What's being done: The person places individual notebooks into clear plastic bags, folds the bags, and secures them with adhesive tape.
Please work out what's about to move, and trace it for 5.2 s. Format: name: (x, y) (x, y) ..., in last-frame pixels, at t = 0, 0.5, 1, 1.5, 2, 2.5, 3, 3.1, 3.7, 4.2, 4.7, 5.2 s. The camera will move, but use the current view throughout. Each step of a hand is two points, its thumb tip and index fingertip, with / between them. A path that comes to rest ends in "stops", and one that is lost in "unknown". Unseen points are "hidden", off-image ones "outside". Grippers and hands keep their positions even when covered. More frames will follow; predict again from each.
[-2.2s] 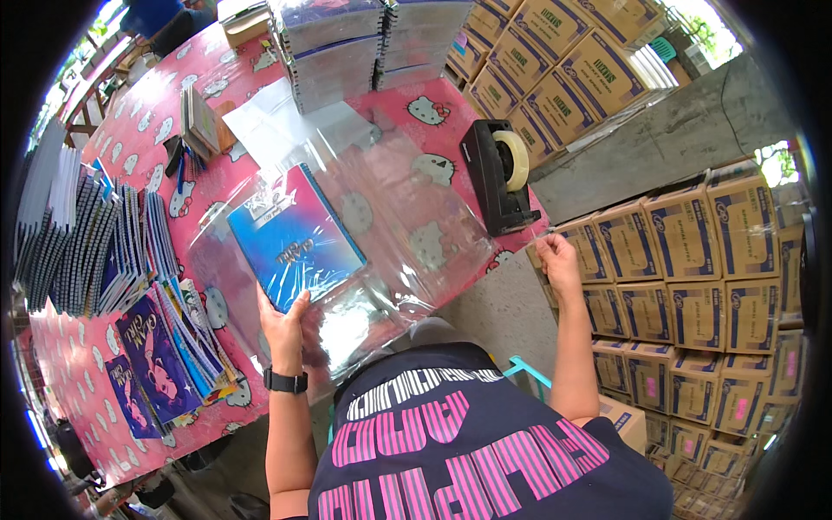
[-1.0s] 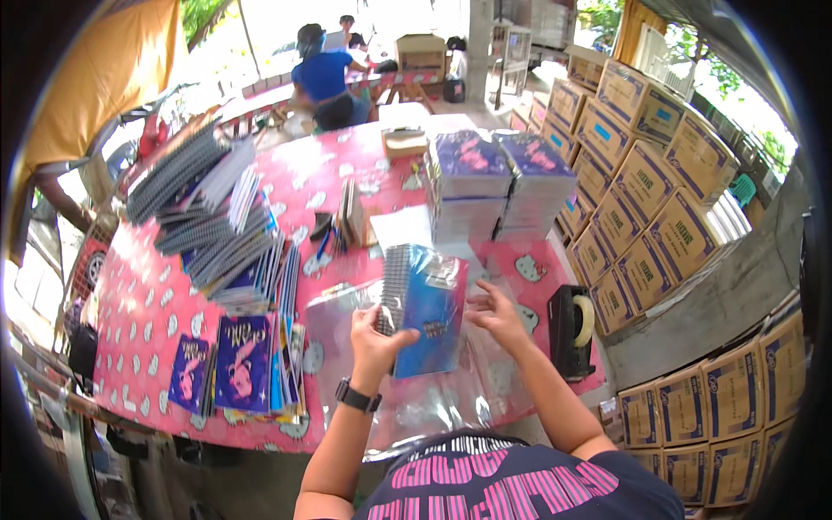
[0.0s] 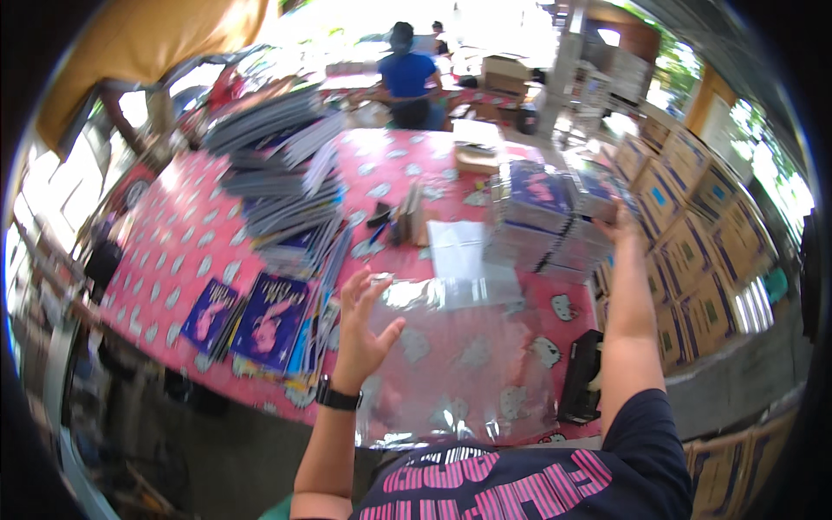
stack of Glam Girl spiral notebooks: (273, 320) (282, 318) (294, 322) (323, 347) (396, 345) (431, 335) (467, 361) (469, 351) (447, 344) (448, 342) (453, 337) (452, 347)
left hand: (402, 324)/(391, 282) (257, 305)/(246, 304) (271, 316)/(271, 315) (288, 357)/(275, 354) (365, 391)/(334, 343) (413, 364)/(394, 319) (439, 378)/(445, 360) (433, 362)/(431, 334) (428, 367)/(425, 332) (431, 372)/(423, 346) (438, 339)/(436, 337) (435, 342)/(421, 347)
right hand: (617, 194)/(610, 196) (448, 282)/(446, 282) (315, 316)/(319, 327) (344, 346)/(342, 344) (424, 384)/(418, 349) (446, 361)/(460, 319) (524, 345)/(488, 345) (529, 336)/(492, 323) (461, 373)/(484, 326) (457, 373)/(475, 333) (501, 331)/(507, 317) (526, 332)/(530, 326)

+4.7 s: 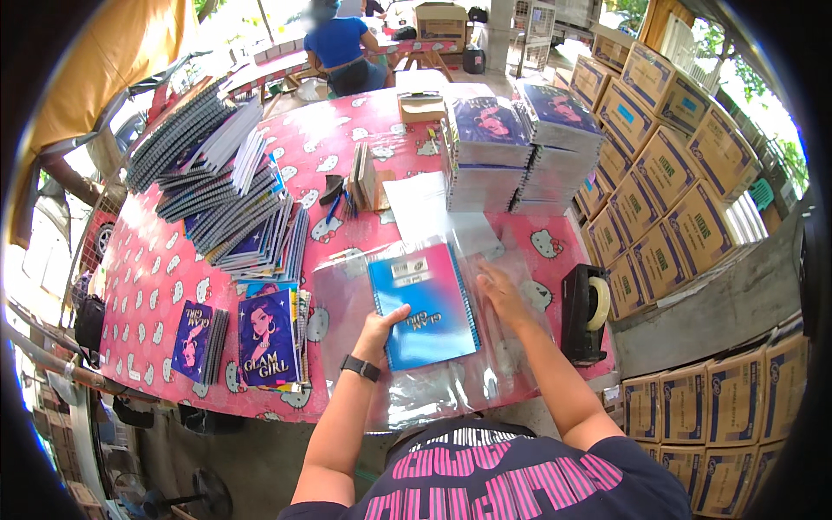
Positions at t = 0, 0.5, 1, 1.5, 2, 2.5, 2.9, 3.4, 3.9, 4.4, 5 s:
stack of Glam Girl spiral notebooks: (424, 304) (429, 312) (429, 314) (430, 313) (437, 312) (437, 312) (438, 315) (428, 314) (428, 313) (433, 322) (433, 320)
clear plastic wrapping sheet: (429, 325) (432, 325) (427, 327) (431, 322) (441, 313) (443, 327) (431, 326) (423, 328) (426, 324) (428, 331) (426, 330)
left hand: (409, 309)/(408, 306) (410, 311)/(399, 319) (396, 309)/(396, 315) (399, 305)/(384, 296) (480, 292)/(476, 298) (470, 278)/(454, 276) (394, 273)/(357, 256) (423, 326)/(377, 304) (384, 280)/(381, 277) (373, 288)/(374, 289) (413, 332)/(396, 321)
right hand: (476, 284)/(480, 267) (504, 277)/(508, 269) (513, 270)/(514, 270) (519, 293)/(525, 293) (501, 268)/(511, 270) (497, 348)/(499, 333) (463, 374)/(450, 355) (463, 330)/(471, 306) (458, 333)/(470, 309) (456, 332)/(467, 305) (445, 339)/(469, 304)

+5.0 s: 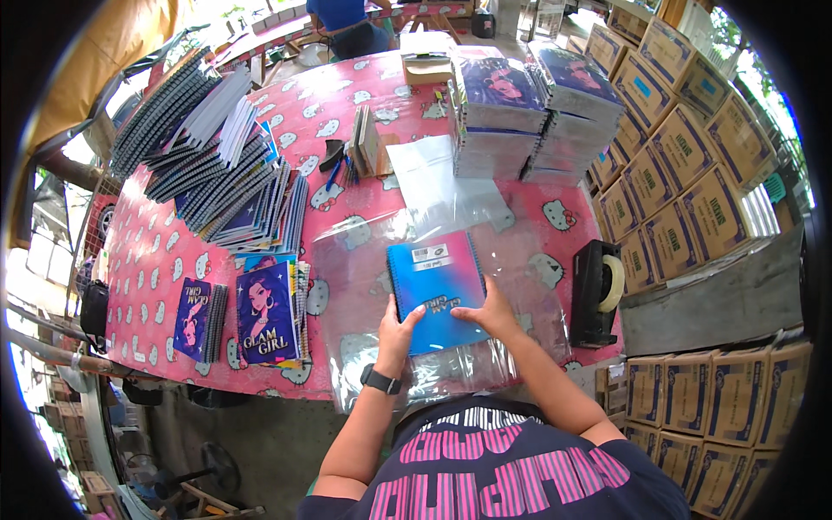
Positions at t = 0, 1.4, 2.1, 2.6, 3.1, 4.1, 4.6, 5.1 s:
clear plastic wrapping sheet: (432, 302) (429, 302) (398, 298) (425, 295) (435, 291) (440, 299) stops
left hand: (418, 305)/(401, 291) (428, 298)/(403, 282) (351, 316)/(334, 300) (404, 280)/(398, 267) (440, 297)/(401, 269) (386, 217)/(370, 195) (410, 312)/(402, 281) (428, 305)/(421, 270)
right hand: (452, 312)/(477, 275) (432, 325)/(447, 274) (425, 321)/(436, 277) (418, 295)/(428, 296) (426, 290)/(431, 280) (437, 287)/(439, 271) (449, 310)/(429, 282) (445, 329)/(443, 266)

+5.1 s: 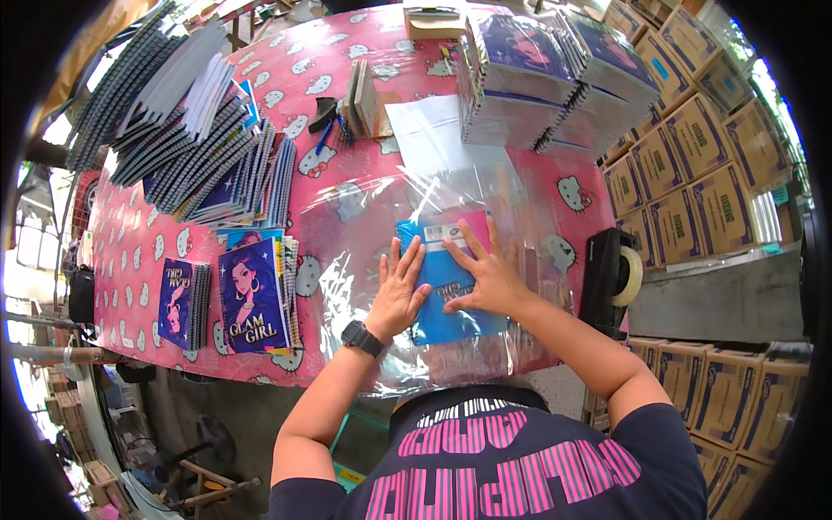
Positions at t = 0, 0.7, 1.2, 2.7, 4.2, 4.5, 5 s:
stack of Glam Girl spiral notebooks: (450, 277) (449, 269) hidden (453, 263) (433, 296) (435, 302) (428, 294)
clear plastic wrapping sheet: (449, 279) (448, 271) hidden (452, 270) (432, 301) (440, 315) (428, 280)
left hand: (430, 287)/(423, 246) (461, 280)/(456, 236) unknown
right hand: (448, 313)/(448, 242) (471, 330)/(491, 268) (616, 314)/(627, 305) (516, 287)/(507, 256) (494, 323)/(466, 297) (491, 332)/(457, 309) (483, 327)/(451, 301)

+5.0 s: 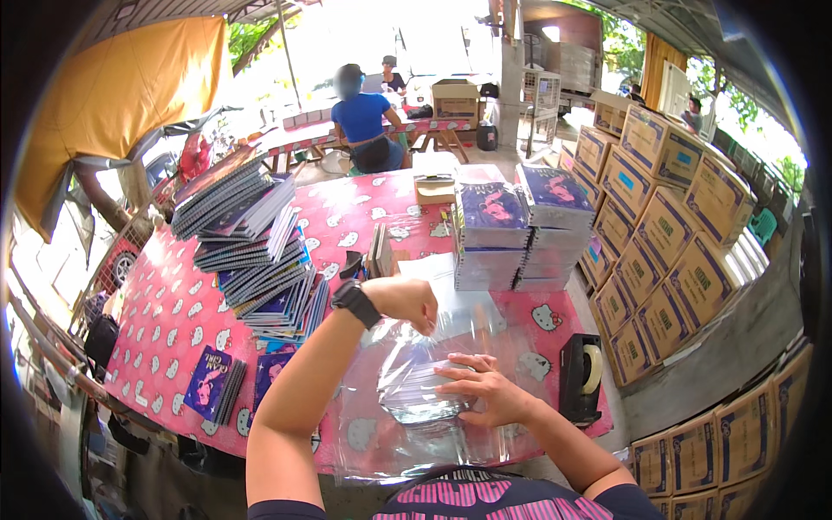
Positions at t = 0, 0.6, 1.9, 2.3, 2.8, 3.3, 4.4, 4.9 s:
stack of Glam Girl spiral notebooks: (424, 387) (437, 396) (419, 394) (423, 406) (443, 388) (441, 386) stops
clear plastic wrapping sheet: (424, 377) (439, 391) (422, 388) (424, 403) (444, 388) (441, 386) (430, 385) (435, 378)
piece of clear tape: hidden hidden hidden hidden (609, 410) (598, 425) (432, 371) hidden
left hand: (426, 335)/(427, 327) (423, 433)/(447, 380) (410, 443)/(401, 397) (428, 456)/(429, 398) (423, 445)/(438, 391) (415, 444)/(430, 389) (433, 398)/(436, 381) (402, 337)/(404, 331)
right hand: (467, 414)/(439, 390) (460, 418)/(433, 392) (463, 435)/(422, 410) (466, 445)/(428, 413) (615, 405)/(615, 404) (597, 422)/(599, 426) (433, 400)/(435, 366) (452, 310)/(453, 290)

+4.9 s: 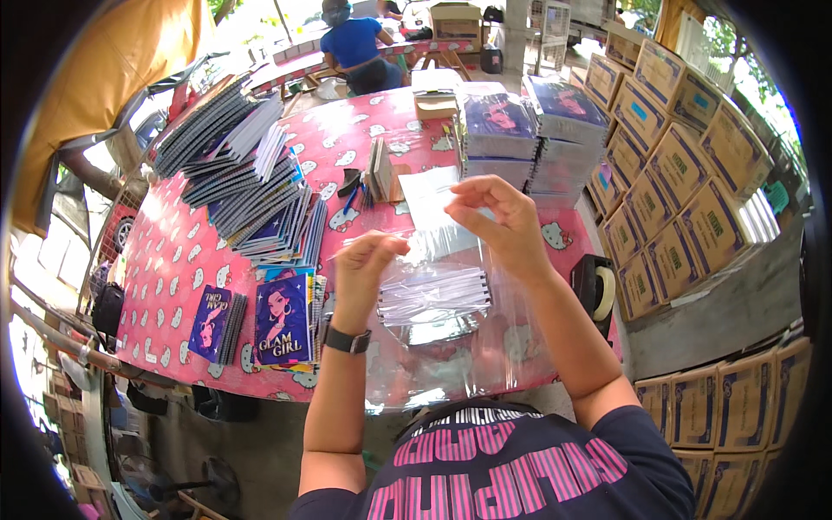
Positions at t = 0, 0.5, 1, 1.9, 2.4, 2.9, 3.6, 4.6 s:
stack of Glam Girl spiral notebooks: (434, 302) (434, 302) (434, 305) (432, 287) (432, 294) (441, 289) (435, 289) (475, 263)
clear plastic wrapping sheet: (434, 292) (434, 292) (434, 303) (425, 281) (432, 294) (442, 289) (435, 289) (475, 263)
piece of clear tape: hidden hidden hidden hidden (613, 315) (609, 349) (427, 250) hidden
left hand: (399, 247)/(402, 241) (397, 237)/(392, 219) (423, 351)/(418, 285) (404, 272)/(389, 244) (462, 339)/(456, 284) (456, 338)/(454, 282) (470, 340)/(466, 283) (434, 283)/(416, 247)
right hand: (453, 213)/(454, 191) (463, 261)/(462, 217) (464, 339)/(446, 296) (417, 264)/(427, 266) (611, 305)/(612, 304) (607, 346)/(609, 350) (425, 256)/(439, 250) (490, 305)/(468, 297)

